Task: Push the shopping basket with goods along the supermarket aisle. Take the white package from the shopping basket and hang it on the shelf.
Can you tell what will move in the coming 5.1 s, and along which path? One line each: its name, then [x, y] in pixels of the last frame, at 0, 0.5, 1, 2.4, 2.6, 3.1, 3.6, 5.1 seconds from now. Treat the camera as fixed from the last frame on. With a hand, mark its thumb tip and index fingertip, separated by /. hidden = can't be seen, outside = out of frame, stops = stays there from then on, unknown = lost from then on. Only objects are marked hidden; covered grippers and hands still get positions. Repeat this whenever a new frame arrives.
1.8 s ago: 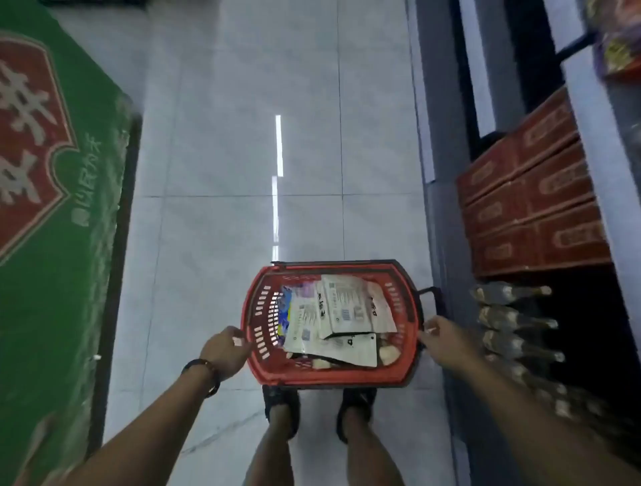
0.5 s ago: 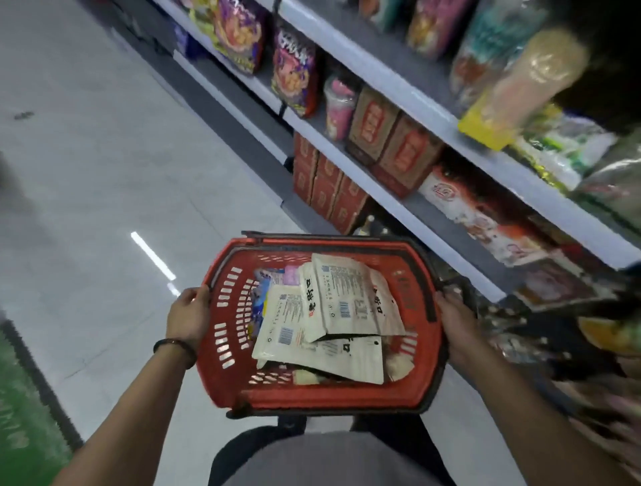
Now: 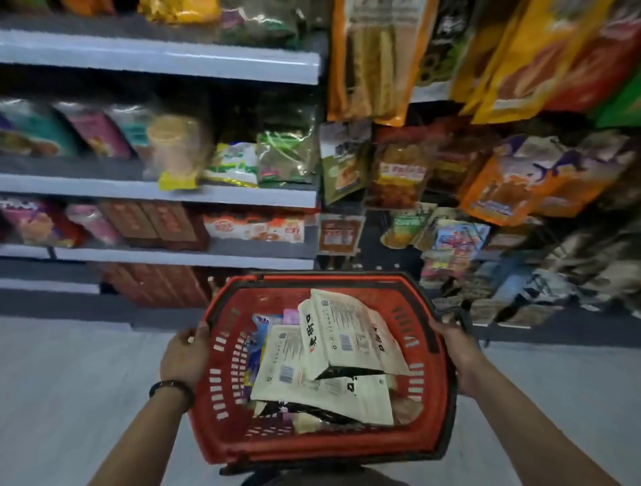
red shopping basket: [324, 369] [623, 422] outside outside outside outside outside outside
left hand: [206, 322]/[212, 340] [510, 304]/[496, 316] outside outside outside outside outside outside
right hand: [422, 320]/[416, 330] outside outside outside outside outside outside outside

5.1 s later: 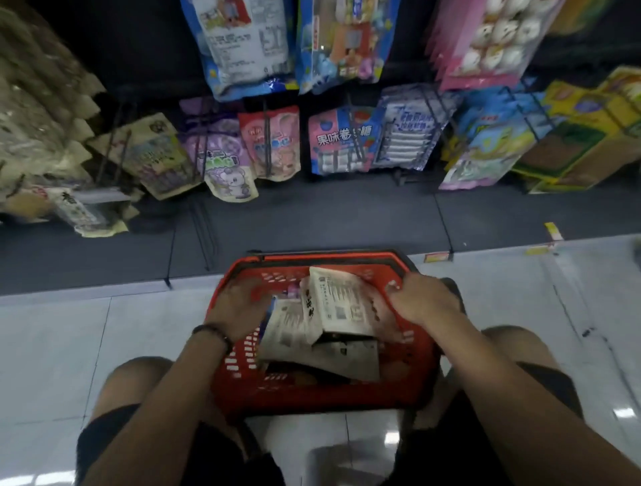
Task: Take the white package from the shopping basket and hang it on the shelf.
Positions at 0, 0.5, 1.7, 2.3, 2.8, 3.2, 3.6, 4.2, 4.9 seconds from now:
white sunflower seed package: [344, 305] [342, 318] [344, 308] [358, 243] [237, 120] [145, 169] hidden hidden hidden
left hand: [271, 296]/[266, 294] [320, 368]/[312, 361] [322, 311]/[312, 310] [316, 286]/[238, 256] [329, 242]/[273, 160] outside/[80, 125] unknown
right hand: [380, 279]/[402, 290] [370, 348]/[370, 349] [367, 332]/[380, 331] [400, 207]/[387, 208] [217, 117]/[240, 184] outside unknown

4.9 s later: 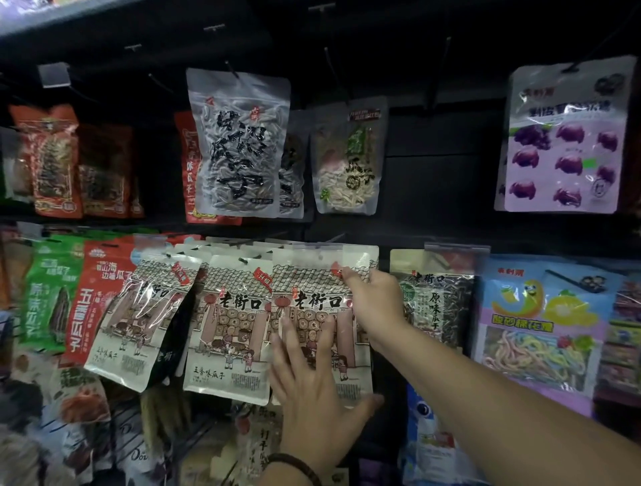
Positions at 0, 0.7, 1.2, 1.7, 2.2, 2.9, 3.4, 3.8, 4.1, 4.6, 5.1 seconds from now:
white sunflower seed package: [320, 326] [328, 317] [332, 320] [327, 314] stops
left hand: [381, 393]/[325, 316] [374, 379]/[342, 309] [381, 391]/[352, 325] outside outside outside outside outside outside outside outside
right hand: [348, 264]/[353, 283] [355, 263]/[361, 291] [357, 305]/[377, 297] outside outside outside outside outside outside outside outside

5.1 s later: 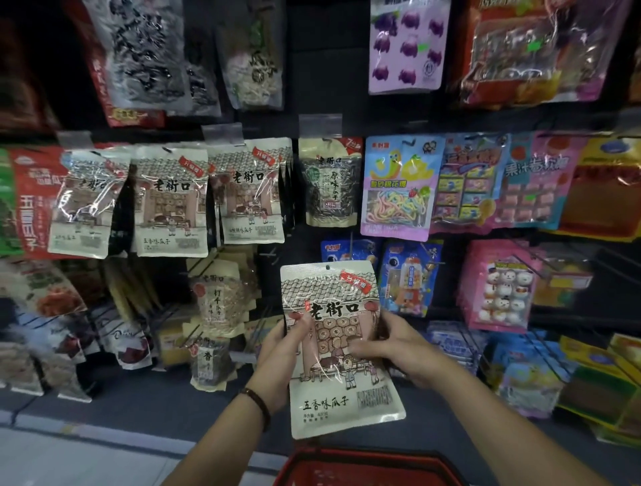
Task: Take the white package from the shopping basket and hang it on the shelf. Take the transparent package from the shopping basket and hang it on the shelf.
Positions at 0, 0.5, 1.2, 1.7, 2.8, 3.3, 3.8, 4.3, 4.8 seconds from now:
white sunflower seed package: [339, 349] [297, 298] [241, 220] [241, 205] [244, 202] [239, 204] stops
left hand: [317, 308]/[315, 313] [265, 258]/[253, 254] [204, 178]/[193, 177] [205, 159]/[190, 162] [276, 233]/[248, 194] [355, 458]/[348, 447] outside outside outside
right hand: [343, 350]/[354, 320] [302, 255]/[317, 258] [251, 164]/[263, 180] [249, 144]/[262, 164] [267, 182]/[279, 178] [356, 414]/[362, 415] outside outside outside

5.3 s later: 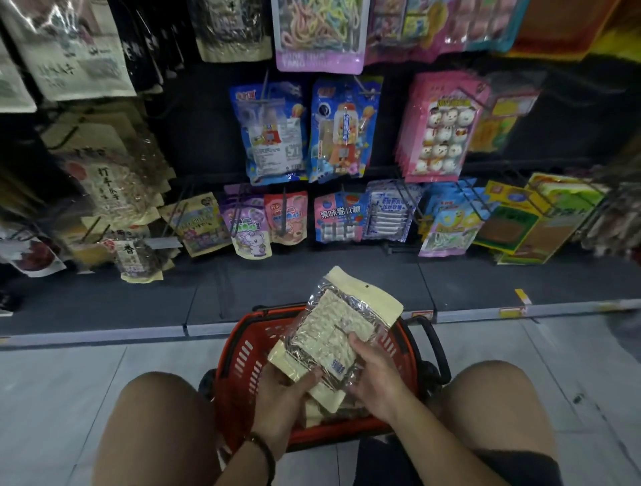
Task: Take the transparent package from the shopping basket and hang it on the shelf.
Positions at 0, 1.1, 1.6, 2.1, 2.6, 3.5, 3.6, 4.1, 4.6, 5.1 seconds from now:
transparent sunflower seed package: [335, 337] [291, 290] [241, 165] [206, 22] [221, 21] outside [219, 5] stops
left hand: [326, 374]/[303, 353] [254, 248]/[261, 249] [166, 82]/[190, 95] outside outside [243, 54]/[215, 7] [244, 71]/[229, 45] [288, 321]/[286, 308] [328, 380]/[312, 381] [326, 386]/[318, 383]
right hand: [346, 337]/[340, 339] [318, 207]/[315, 234] [259, 55]/[250, 68] outside outside outside outside [330, 301]/[332, 306] [350, 411]/[350, 398] [338, 370]/[349, 390]

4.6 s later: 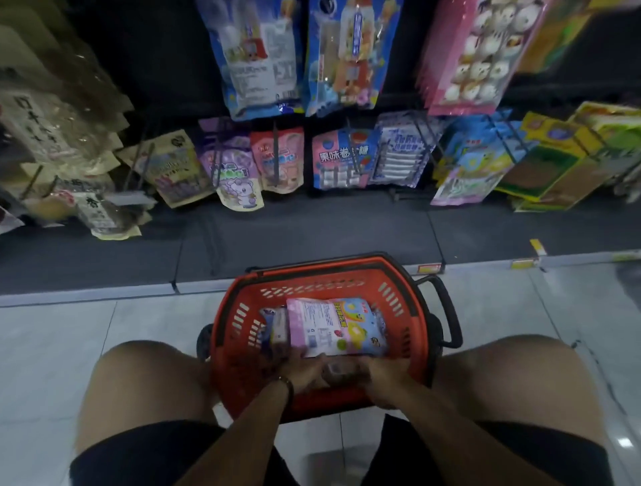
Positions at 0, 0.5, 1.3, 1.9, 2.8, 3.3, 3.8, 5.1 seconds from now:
transparent sunflower seed package: [344, 371] [337, 367] [351, 339] [357, 301] [257, 193] outside outside outside
left hand: [333, 351]/[315, 347] [331, 356]/[322, 351] [352, 385]/[299, 337] [353, 346]/[324, 299] [222, 129]/[223, 137] outside outside outside
right hand: [356, 379]/[355, 362] [344, 340]/[355, 357] [351, 333]/[347, 323] [348, 317]/[356, 291] [314, 118]/[312, 134] outside outside outside

